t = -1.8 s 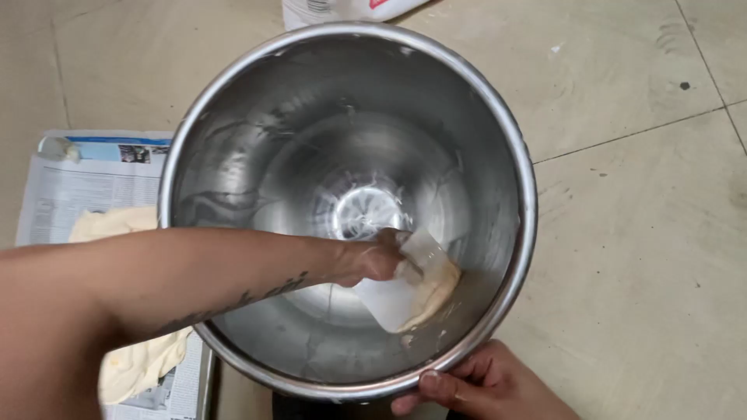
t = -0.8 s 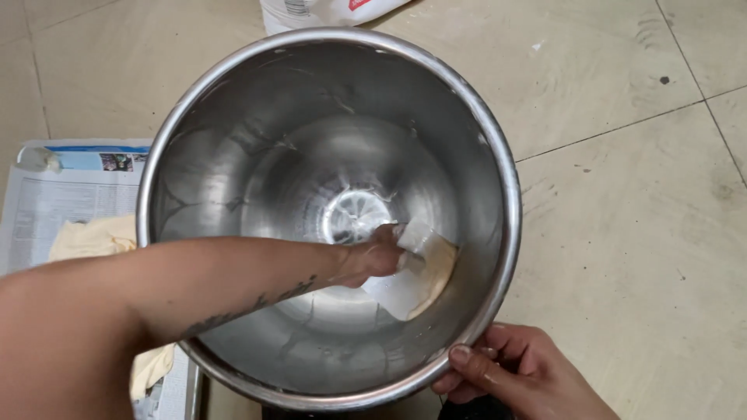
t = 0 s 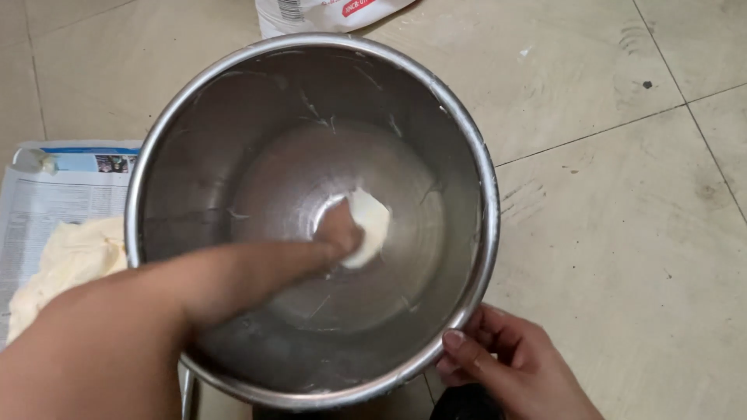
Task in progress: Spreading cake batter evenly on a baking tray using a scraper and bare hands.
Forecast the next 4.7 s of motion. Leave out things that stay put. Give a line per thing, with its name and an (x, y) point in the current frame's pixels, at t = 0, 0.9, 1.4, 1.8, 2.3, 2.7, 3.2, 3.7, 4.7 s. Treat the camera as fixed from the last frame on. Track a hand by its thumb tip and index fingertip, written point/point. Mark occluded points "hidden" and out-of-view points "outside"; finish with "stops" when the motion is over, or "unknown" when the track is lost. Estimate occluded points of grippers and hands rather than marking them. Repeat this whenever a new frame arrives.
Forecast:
steel mixing bowl: (313, 219) (492, 220) (654, 172) (563, 215) hidden hidden hidden hidden hidden
white plastic dough scraper: (364, 228) (110, 148) (5, 192) outside (34, 242) (34, 249) (69, 253) (81, 243) (95, 260)
left hand: (356, 230)/(357, 213) (84, 166)/(96, 145) (22, 200)/(7, 163) outside (1, 275)/(18, 239) outside/(14, 249) outside outside outside/(31, 271)
right hand: (454, 340)/(437, 333) (634, 151)/(630, 155) outside (369, 24)/(383, 6) outside/(1, 93) (51, 237)/(57, 229) (65, 236)/(77, 242) (66, 220)/(78, 225) (58, 231)/(82, 243)

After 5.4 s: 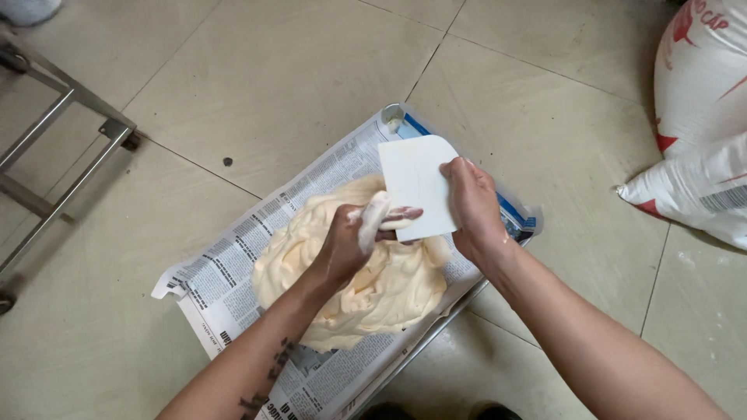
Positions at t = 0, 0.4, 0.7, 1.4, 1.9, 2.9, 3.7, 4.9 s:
white plastic dough scraper: (420, 187) (403, 210) (438, 290) (428, 155) (442, 247) (437, 159) (448, 256) outside
left hand: (388, 193)/(408, 207) (377, 196)/(376, 223) (405, 207)/(404, 241) (376, 166)/(407, 181) (406, 188)/(401, 228) (399, 185)/(422, 207) (401, 187)/(407, 219) (658, 294)/(654, 322)
right hand: (445, 168)/(441, 175) (430, 176)/(459, 153) (419, 258)/(429, 270) (458, 135)/(445, 147) (427, 222)/(430, 236) (467, 136)/(465, 147) (442, 230)/(441, 217) outside

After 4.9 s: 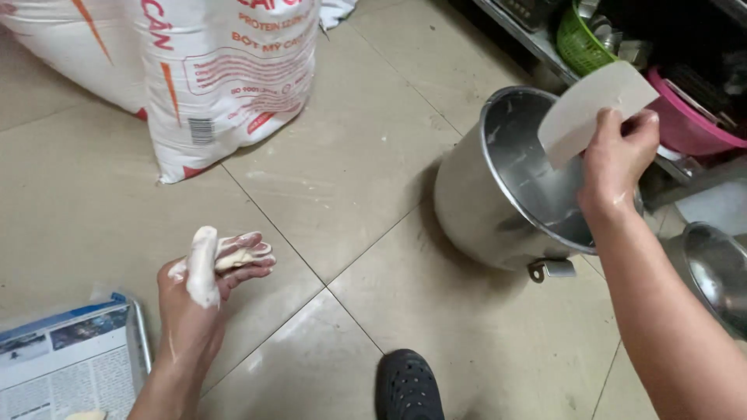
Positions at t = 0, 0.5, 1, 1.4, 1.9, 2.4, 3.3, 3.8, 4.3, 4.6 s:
newspaper-lined baking tray with batter: (70, 367) (70, 367) outside outside outside stops
left hand: (212, 237)/(247, 245) outside/(50, 280) outside outside outside (120, 410)/(92, 388) outside/(56, 402) (60, 411)/(72, 391) (56, 379)/(57, 348) (61, 372)/(56, 350)
right hand: (612, 113)/(617, 116) (295, 143)/(305, 122) (192, 193)/(206, 202) (203, 243)/(218, 243) (176, 263)/(193, 241) (198, 266)/(222, 253) (174, 269)/(183, 256) (173, 274)/(175, 267) (192, 261)/(191, 259) (192, 258)/(196, 263)

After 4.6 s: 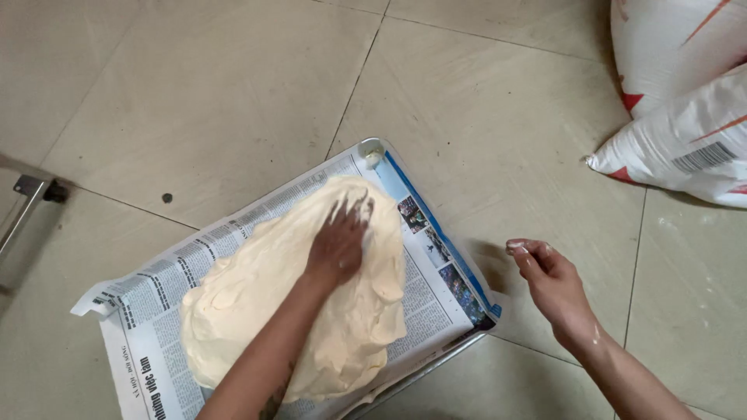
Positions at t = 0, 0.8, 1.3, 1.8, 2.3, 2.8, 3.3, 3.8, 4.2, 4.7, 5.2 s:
left hand: (365, 226)/(369, 206) (373, 217)/(376, 197) (372, 200)/(381, 184) (389, 198)/(387, 187) (390, 187)/(387, 174) (394, 220)/(403, 201) (352, 322)/(368, 292) (361, 306)/(348, 275) (398, 331)/(403, 302) (287, 319)/(271, 283) (409, 283)/(427, 258)
right hand: (518, 250)/(506, 251) (516, 253)/(501, 251) (512, 250)/(496, 253) (512, 254)/(496, 257) (511, 252)/(496, 257) (513, 256)/(498, 259) (444, 348)/(432, 333) (448, 404)/(441, 367) (457, 418)/(446, 375) (487, 410)/(479, 363) (496, 406)/(485, 357)

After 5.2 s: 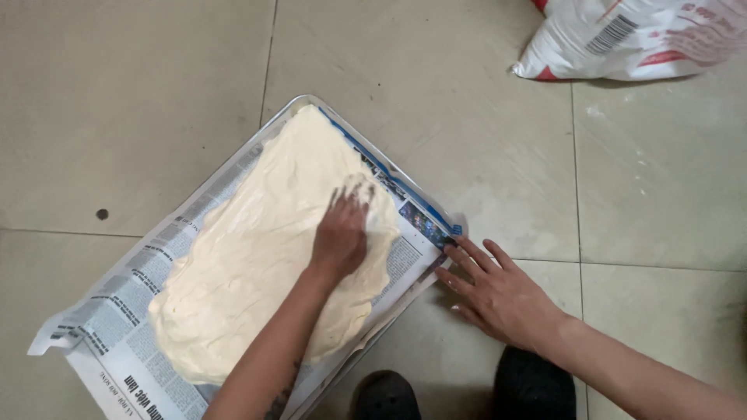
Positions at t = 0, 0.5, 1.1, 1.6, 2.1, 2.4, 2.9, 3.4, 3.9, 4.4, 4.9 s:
left hand: (357, 220)/(370, 192) (373, 262)/(387, 251) (344, 229)/(336, 201) (387, 265)/(407, 244) (370, 259)/(383, 240) (367, 254)/(378, 239) (370, 253)/(382, 233) (382, 252)/(387, 238) (401, 257)/(415, 248) (380, 253)/(397, 238) (391, 251)/(394, 242)
right hand: (457, 307)/(439, 268) (457, 310)/(435, 279) (462, 308)/(443, 272) (465, 288)/(449, 253) (454, 273)/(445, 235) (459, 256)/(452, 227) (458, 248)/(449, 230) (469, 256)/(447, 225) (474, 272)/(454, 242) (473, 270)/(455, 232) (466, 274)/(453, 229)

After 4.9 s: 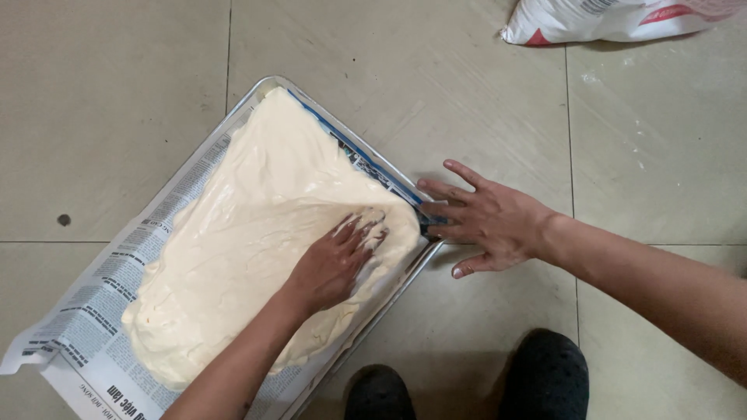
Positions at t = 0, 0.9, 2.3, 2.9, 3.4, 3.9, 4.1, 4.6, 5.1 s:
left hand: (370, 259)/(373, 247) (377, 257)/(386, 243) (393, 260)/(402, 247) (399, 260)/(409, 246) (326, 241)/(346, 226) (380, 234)/(388, 214) (310, 211)/(303, 181) (296, 188)/(276, 161) (276, 158)/(258, 135)
right hand: (451, 280)/(434, 229) (459, 284)/(434, 245) (457, 281)/(439, 245) (459, 283)/(440, 245) (449, 284)/(435, 242) (460, 236)/(453, 179) (482, 228)/(480, 173) (490, 207)/(492, 166) (488, 202)/(492, 161)

